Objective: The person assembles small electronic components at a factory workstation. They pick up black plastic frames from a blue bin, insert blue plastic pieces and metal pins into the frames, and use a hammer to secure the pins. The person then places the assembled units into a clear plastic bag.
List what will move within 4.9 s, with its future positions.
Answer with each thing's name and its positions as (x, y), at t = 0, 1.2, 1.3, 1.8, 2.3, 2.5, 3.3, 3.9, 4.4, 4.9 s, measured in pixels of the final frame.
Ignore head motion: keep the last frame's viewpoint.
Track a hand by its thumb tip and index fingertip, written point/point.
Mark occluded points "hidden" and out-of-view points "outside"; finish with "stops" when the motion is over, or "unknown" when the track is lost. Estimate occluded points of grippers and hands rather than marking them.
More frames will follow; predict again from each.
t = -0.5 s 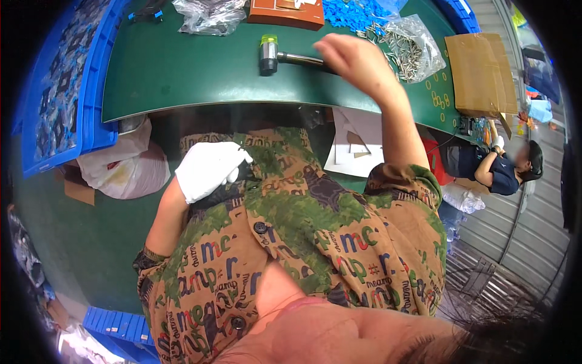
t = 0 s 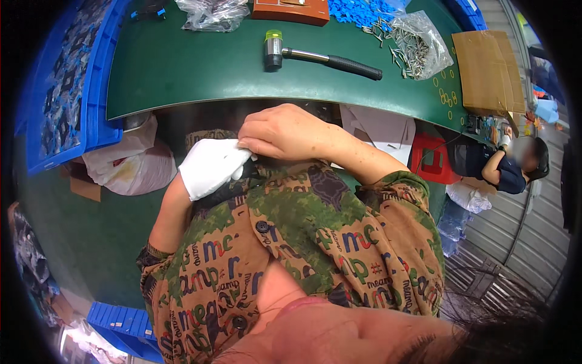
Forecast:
black plastic frame: (244, 175) (246, 175) (247, 177) (231, 174) (220, 131) (249, 129) (262, 127) (263, 127) (252, 132) (248, 153)
small blue plastic piece: hidden (252, 152) (252, 155) (247, 134) (243, 113) (275, 118) (288, 115) (287, 122) (276, 141) (266, 160)
metal pin: hidden hidden hidden hidden hidden hidden hidden (277, 100) (256, 117) (239, 133)
left hand: (247, 152)/(246, 162) (252, 163)/(248, 172) (253, 164)/(245, 174) (233, 159)/(242, 166) (210, 142)/(218, 110) (238, 117)/(248, 108) (247, 117)/(255, 97) (254, 114)/(260, 110) (254, 120)/(252, 110) (238, 144)/(244, 146)
right hand: (245, 146)/(250, 140) (257, 157)/(267, 153) (256, 160)/(268, 154) (239, 160)/(262, 169) (357, 69)/(357, 85) (391, 57)/(390, 53) (375, 48)/(373, 44) (287, 103)/(282, 103) (257, 117)/(254, 111) (248, 132)/(235, 123)

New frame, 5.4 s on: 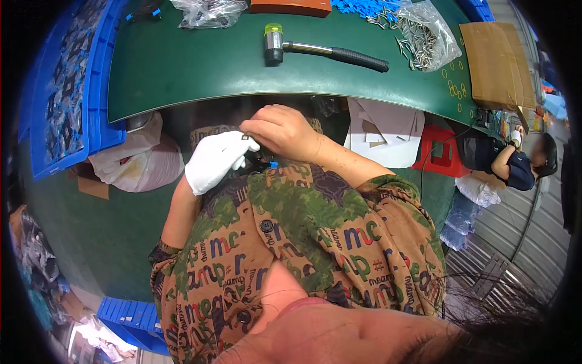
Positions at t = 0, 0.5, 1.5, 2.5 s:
small blue plastic piece: (273, 165) (270, 159) (280, 154) (279, 160)
left hand: (245, 144)/(255, 148) (243, 138)/(247, 146) (264, 132)/(262, 135) (260, 137)/(256, 145)
right hand: (251, 134)/(245, 128) (294, 109)/(287, 97) (341, 17)/(351, 20) (280, 117)/(268, 108)

